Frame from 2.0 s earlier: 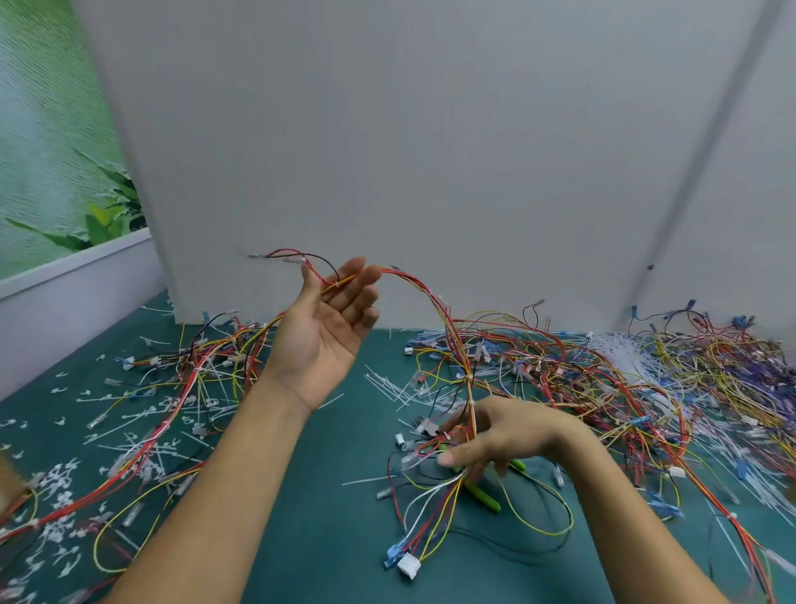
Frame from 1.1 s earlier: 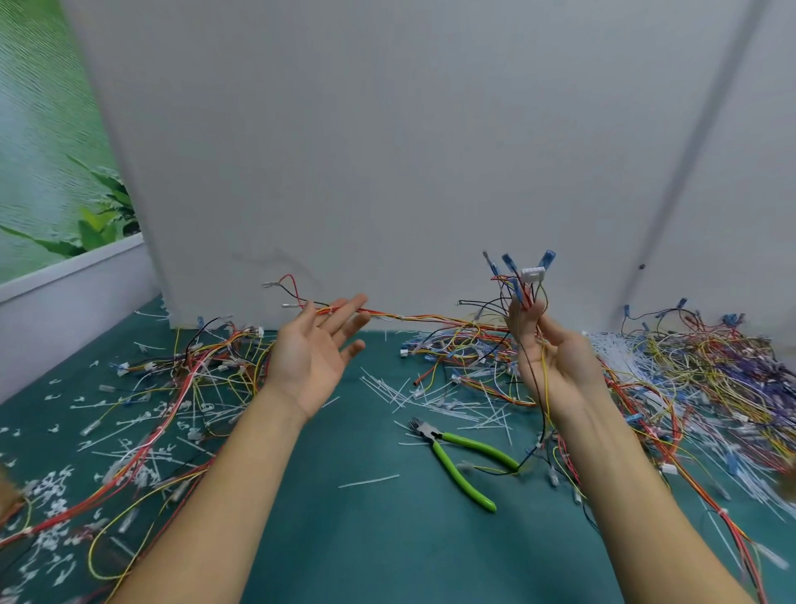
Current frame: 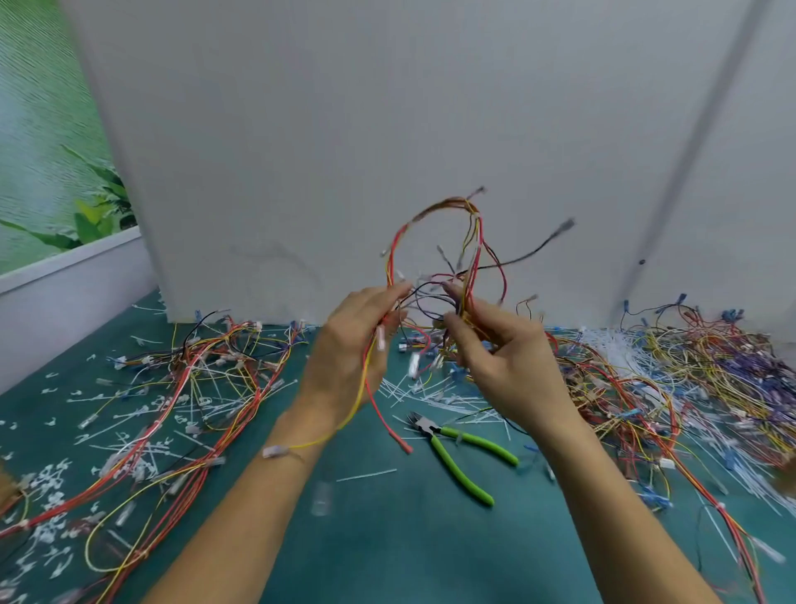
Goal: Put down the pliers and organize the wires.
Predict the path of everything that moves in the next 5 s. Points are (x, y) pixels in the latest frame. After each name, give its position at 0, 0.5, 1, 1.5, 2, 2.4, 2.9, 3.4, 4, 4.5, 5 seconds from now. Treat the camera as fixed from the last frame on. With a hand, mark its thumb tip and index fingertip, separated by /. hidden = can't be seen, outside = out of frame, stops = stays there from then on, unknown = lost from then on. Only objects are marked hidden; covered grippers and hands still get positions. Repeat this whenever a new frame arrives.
red and yellow wire harness: (445, 203) (419, 248) (419, 265) (415, 369) (418, 366) (431, 327) (423, 317) (405, 255) (426, 230) (413, 234) (412, 256)
left hand: (390, 311)/(409, 285) (375, 304)/(372, 272) (377, 318)/(359, 287) (389, 298)/(382, 332) (362, 285)/(393, 307) (384, 314)/(395, 316) (361, 341)/(376, 312) (330, 298)/(341, 270) (312, 322)/(355, 282) (311, 303)/(330, 271) (316, 285)/(317, 268)
right hand: (450, 319)/(442, 287) (516, 314)/(501, 277) (536, 298)/(526, 265) (493, 308)/(479, 297) (488, 318)/(489, 295) (486, 328)/(479, 300) (474, 336)/(467, 329) (493, 340)/(479, 319) (532, 313)/(506, 288) (508, 297)/(517, 272) (518, 299)/(507, 296)

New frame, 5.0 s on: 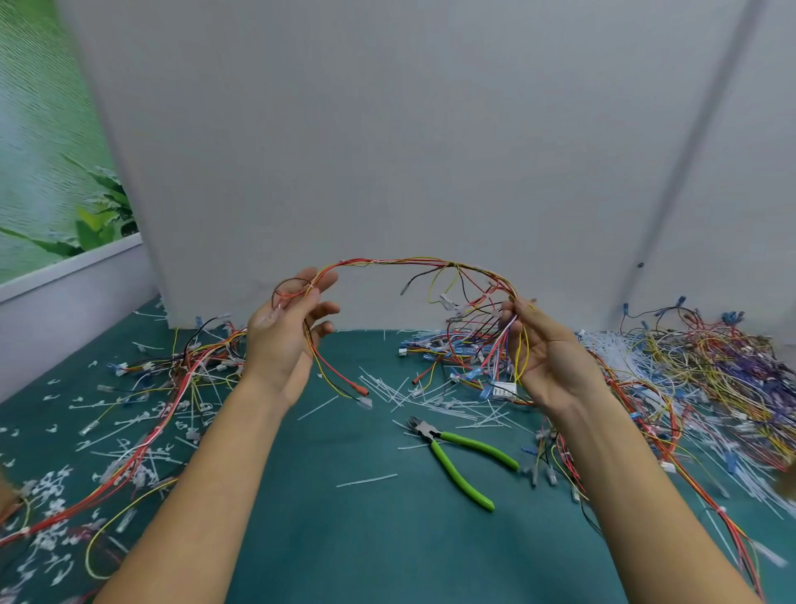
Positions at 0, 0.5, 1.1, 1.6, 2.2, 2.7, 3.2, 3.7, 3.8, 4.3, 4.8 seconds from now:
red and yellow wire harness: (410, 262) (423, 238) (411, 273) (400, 292) (406, 325) (350, 380) (358, 395) (357, 395) (358, 397) (418, 357) (433, 357)
left hand: (315, 291)/(316, 274) (317, 301)/(368, 306) (376, 325)/(390, 300) (360, 297)/(360, 289) (425, 339)/(428, 308) (371, 303)/(390, 315) (356, 299)/(370, 301) (348, 306)/(357, 314) (348, 306)/(361, 313) (443, 335)/(448, 325) (410, 420)/(420, 397)
right hand: (516, 304)/(505, 301) (522, 313)/(518, 298) (517, 310)/(505, 292) (504, 311)/(489, 300) (462, 328)/(443, 331) (483, 306)/(464, 326) (487, 324)/(462, 327) (488, 333)/(469, 317) (480, 337)/(464, 322) (446, 352)/(429, 351) (528, 299)/(514, 299)

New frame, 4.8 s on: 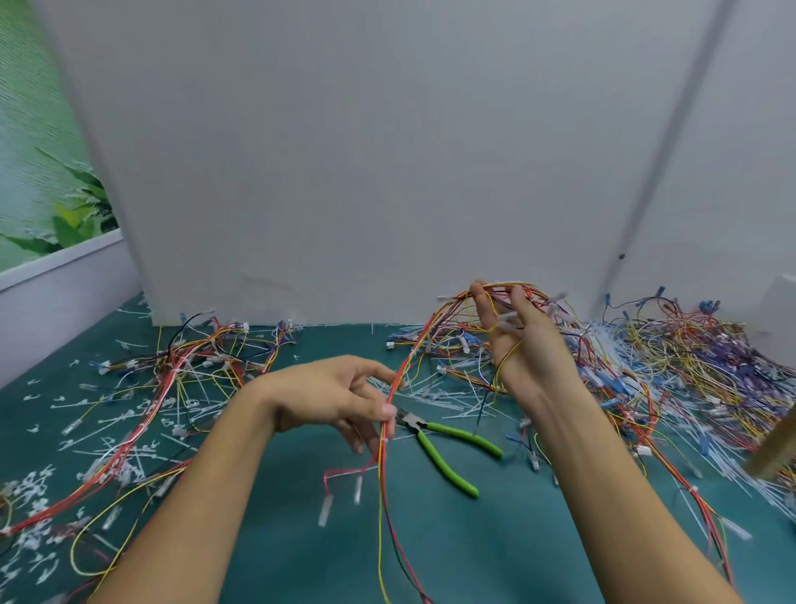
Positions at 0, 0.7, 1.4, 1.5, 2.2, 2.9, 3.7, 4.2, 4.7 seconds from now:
red and yellow wire harness: (417, 349) (484, 324) (534, 361) (525, 383) stops
red and yellow wire harness: (228, 408) (228, 408) (228, 408) (228, 408) (228, 408) (228, 408) (228, 408) (280, 400) (249, 390)
red and yellow wire harness: (146, 423) (146, 423) (146, 423) (146, 423) (146, 423) (146, 423) (146, 423) (144, 414) (119, 406)
left hand: (395, 410)/(405, 388) (467, 402)/(462, 372) (420, 385)/(424, 393) (394, 390)/(393, 402) (336, 375)/(331, 367) (278, 386)/(278, 361) (247, 369)/(238, 373) (243, 292)/(244, 295) (241, 269)/(245, 262)
right hand: (510, 290)/(496, 291) (481, 236)/(484, 231) (459, 332)/(461, 323) (422, 338)/(426, 341) (403, 389)/(403, 406) (400, 391)/(402, 405) (399, 392)/(401, 407) (394, 382)/(391, 394) (253, 411)/(256, 407)

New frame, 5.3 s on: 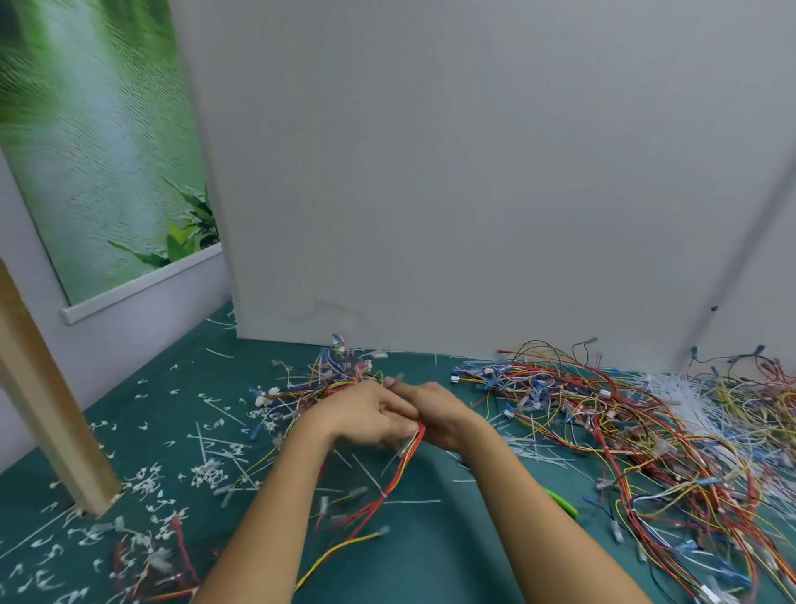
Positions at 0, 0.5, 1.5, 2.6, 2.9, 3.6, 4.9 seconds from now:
red and yellow wire harness: (419, 430) (414, 408) (459, 385) (567, 367) (551, 361) (623, 319) (556, 367)
red and yellow wire harness: (280, 417) (261, 413) (227, 376) (233, 369) (246, 386) (230, 404) (229, 397)
left hand: (410, 429)/(419, 425) (334, 373)/(317, 363) (314, 352)/(299, 348) (279, 342)/(203, 319) (297, 368)/(284, 353) (356, 391)/(316, 371) (456, 398)/(461, 433)
right hand: (386, 385)/(380, 406) (384, 372)/(371, 383) (443, 350)/(429, 348) (580, 343)/(556, 338) (556, 346)/(536, 343) (598, 334)/(584, 320) (544, 331)/(539, 320)

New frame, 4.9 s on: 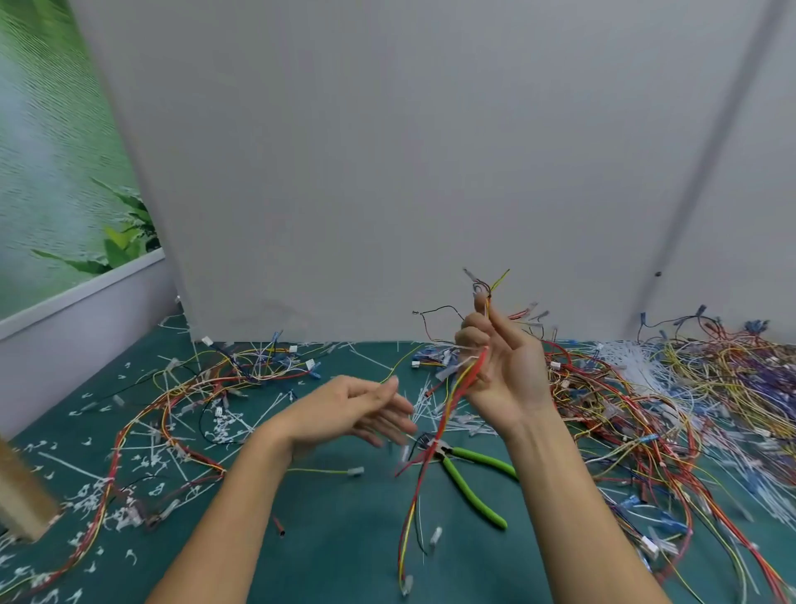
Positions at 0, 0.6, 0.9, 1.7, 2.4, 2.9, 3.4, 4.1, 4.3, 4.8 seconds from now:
red and yellow wire harness: (485, 342) (456, 342) (455, 350) (449, 356) (459, 397) (447, 398) (396, 408) (356, 352) (378, 358) (417, 360)
left hand: (400, 382)/(410, 417) (360, 353)/(370, 347) (360, 353)/(358, 318) (395, 364)/(377, 348) (381, 391)/(376, 385) (402, 366)/(408, 371) (404, 378)/(420, 385) (357, 335)/(378, 331) (383, 342)/(397, 337) (415, 370)/(431, 364)
right hand: (483, 308)/(477, 297) (468, 321)/(454, 310) (474, 326)/(467, 319) (423, 334)/(408, 324) (459, 337)/(447, 324) (417, 370)/(412, 367) (438, 452)/(431, 408) (494, 390)/(512, 390) (478, 361)/(479, 375) (450, 324)/(418, 320)

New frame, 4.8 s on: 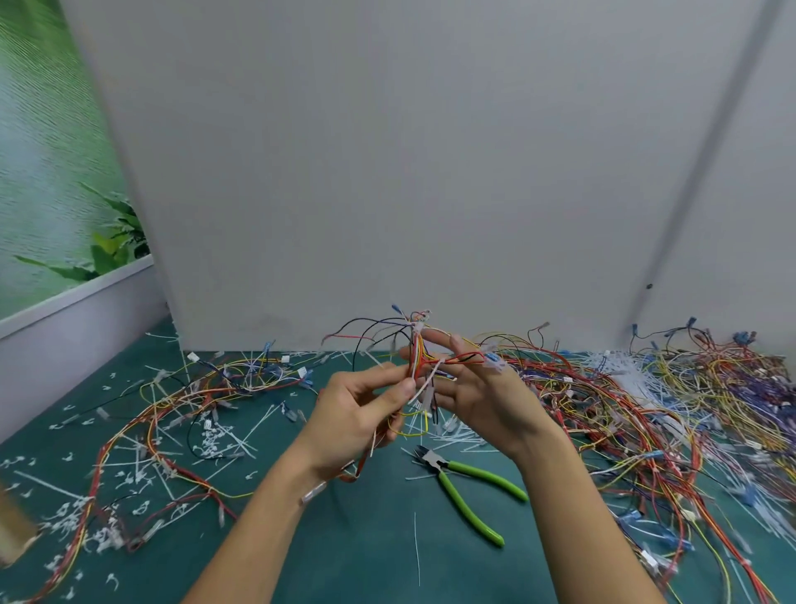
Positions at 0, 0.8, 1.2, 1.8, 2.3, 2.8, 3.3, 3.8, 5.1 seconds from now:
red and yellow wire harness: (413, 374) (418, 381) (405, 383) (426, 392) (417, 407) (432, 433) (435, 446) (441, 441) (456, 412)
left hand: (411, 385)/(428, 377) (383, 373)/(381, 367) (310, 318)/(306, 376) (388, 358)/(391, 404) (398, 364)/(389, 381) (410, 395)/(404, 413) (413, 408)/(407, 425) (413, 404)/(409, 422) (338, 344)/(344, 340)
right hand: (446, 337)/(414, 332) (423, 368)/(417, 327) (407, 376)/(401, 340) (412, 350)/(402, 366) (392, 368)/(388, 387) (402, 380)/(407, 405) (402, 394)/(413, 420) (413, 397)/(418, 424) (425, 359)/(440, 380)

